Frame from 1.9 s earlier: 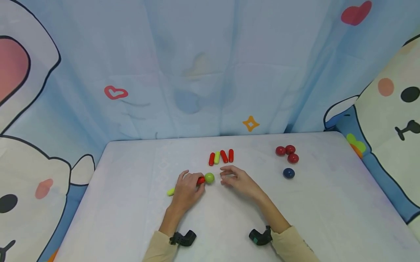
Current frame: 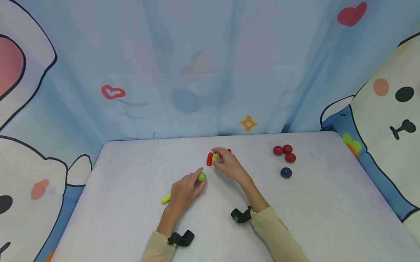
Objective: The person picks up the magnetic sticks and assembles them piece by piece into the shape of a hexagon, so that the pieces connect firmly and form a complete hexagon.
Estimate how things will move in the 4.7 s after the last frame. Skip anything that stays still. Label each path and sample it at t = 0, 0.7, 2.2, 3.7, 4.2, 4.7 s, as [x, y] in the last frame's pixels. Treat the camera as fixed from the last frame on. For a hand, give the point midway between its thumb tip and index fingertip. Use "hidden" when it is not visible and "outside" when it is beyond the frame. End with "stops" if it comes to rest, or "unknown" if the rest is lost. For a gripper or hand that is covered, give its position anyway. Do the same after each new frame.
chain of magnetic sticks and balls: [178, 191] [179, 191] [172, 189] [170, 188] [170, 188] [167, 186]
green magnetic ball: [202, 177] [202, 177] [200, 181] [196, 178] stops
yellow-green magnetic stick: [215, 157] [216, 165] [216, 175] [211, 175] [208, 177] [205, 182]
right hand: [224, 156] [226, 164] [225, 176] [218, 176] [217, 177] [224, 172]

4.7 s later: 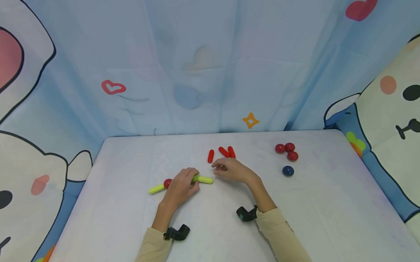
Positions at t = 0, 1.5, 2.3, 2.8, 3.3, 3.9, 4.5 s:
right hand: [225, 170] [237, 160] [241, 153] [249, 147] [254, 143] [264, 140] [277, 139]

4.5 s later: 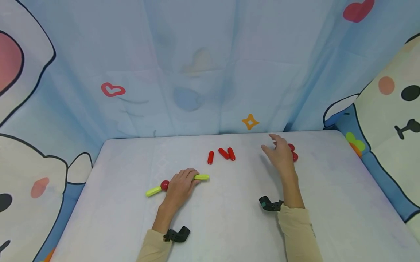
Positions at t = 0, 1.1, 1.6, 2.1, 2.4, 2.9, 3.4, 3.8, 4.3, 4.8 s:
chain of magnetic sticks and balls: [165, 186] [165, 186] [165, 186] [165, 186] [163, 186] [161, 184] stops
red magnetic ball: [295, 157] [293, 155] [295, 155] [279, 132] [264, 133] [230, 146] [218, 157] [218, 161] [209, 168] [207, 173]
right hand: [277, 140] [302, 148] [300, 154] [288, 131] [273, 132] [240, 143] [228, 155] [227, 158] [220, 165] [218, 171]

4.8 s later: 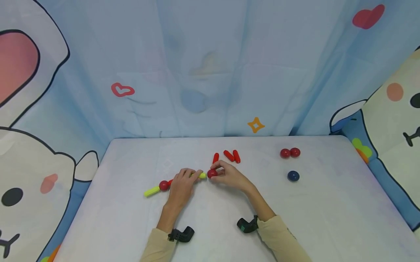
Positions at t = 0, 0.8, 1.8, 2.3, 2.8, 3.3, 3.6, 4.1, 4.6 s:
chain of magnetic sticks and balls: [164, 186] [162, 186] [153, 187] [152, 186] [152, 184] stops
red magnetic ball: [212, 174] [209, 176] [199, 172] [199, 175] [199, 178] [199, 179] [198, 177] [200, 171] [199, 170]
red magnetic stick: [237, 156] [237, 156] [237, 156] [237, 156] [238, 156] [246, 159] [245, 159] [244, 156] [219, 165]
right hand: [223, 173] [221, 175] [246, 156] [245, 160] [247, 161] [255, 163] [256, 163] [255, 158] [232, 165]

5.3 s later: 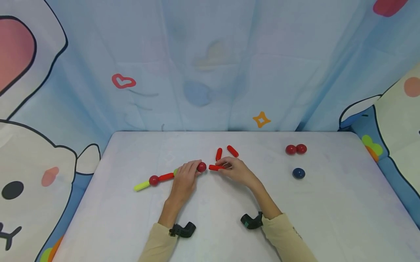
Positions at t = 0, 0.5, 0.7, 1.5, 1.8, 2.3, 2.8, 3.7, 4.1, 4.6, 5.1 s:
chain of magnetic sticks and balls: [154, 180] [154, 181] [154, 182] [148, 186] [147, 187] [147, 187] [147, 187] [144, 187] stops
green magnetic ball: [176, 172] [176, 172] [176, 173] [171, 176] [171, 177] [171, 177] [171, 177] [168, 177] stops
red magnetic ball: [201, 167] [201, 167] [203, 167] [193, 165] [192, 166] [193, 167] [192, 166] [190, 165] stops
red magnetic stick: [215, 168] [213, 169] [213, 168] [207, 167] [207, 169] [206, 169] [206, 169] [203, 167] [202, 166] stops
right hand: [229, 167] [226, 168] [227, 168] [231, 164] [232, 164] [233, 163] [235, 162] [236, 161] [243, 162] [295, 155] [303, 167]

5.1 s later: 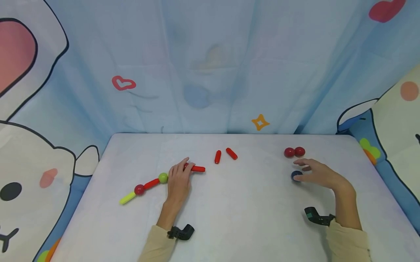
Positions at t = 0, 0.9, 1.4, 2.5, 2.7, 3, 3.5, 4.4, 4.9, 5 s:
chain of magnetic sticks and balls: [140, 190] [140, 190] [142, 188] [147, 185] [147, 185] [149, 186] [153, 189] [154, 193] [150, 200] [149, 200]
green magnetic ball: [163, 178] [163, 179] [165, 178] [171, 177] [172, 177] [174, 178] [176, 180] [178, 184] [174, 190] [174, 190]
red magnetic ball: [186, 167] [187, 167] [189, 169] [195, 169] [196, 169] [197, 170] [200, 172] [202, 173] hidden hidden
red magnetic stick: [198, 169] [198, 170] [202, 172] [207, 174] [208, 174] [210, 175] [214, 175] [215, 176] [213, 178] [212, 178]
blue magnetic ball: [297, 176] [285, 161] [251, 162] [227, 179] [226, 179] [226, 179] [228, 178] [228, 178] [224, 177] [223, 178]
left hand: [205, 167] [206, 167] [209, 169] [215, 171] [215, 171] [217, 172] [221, 173] stops
right hand: [301, 169] [293, 160] [261, 161] [235, 178] stops

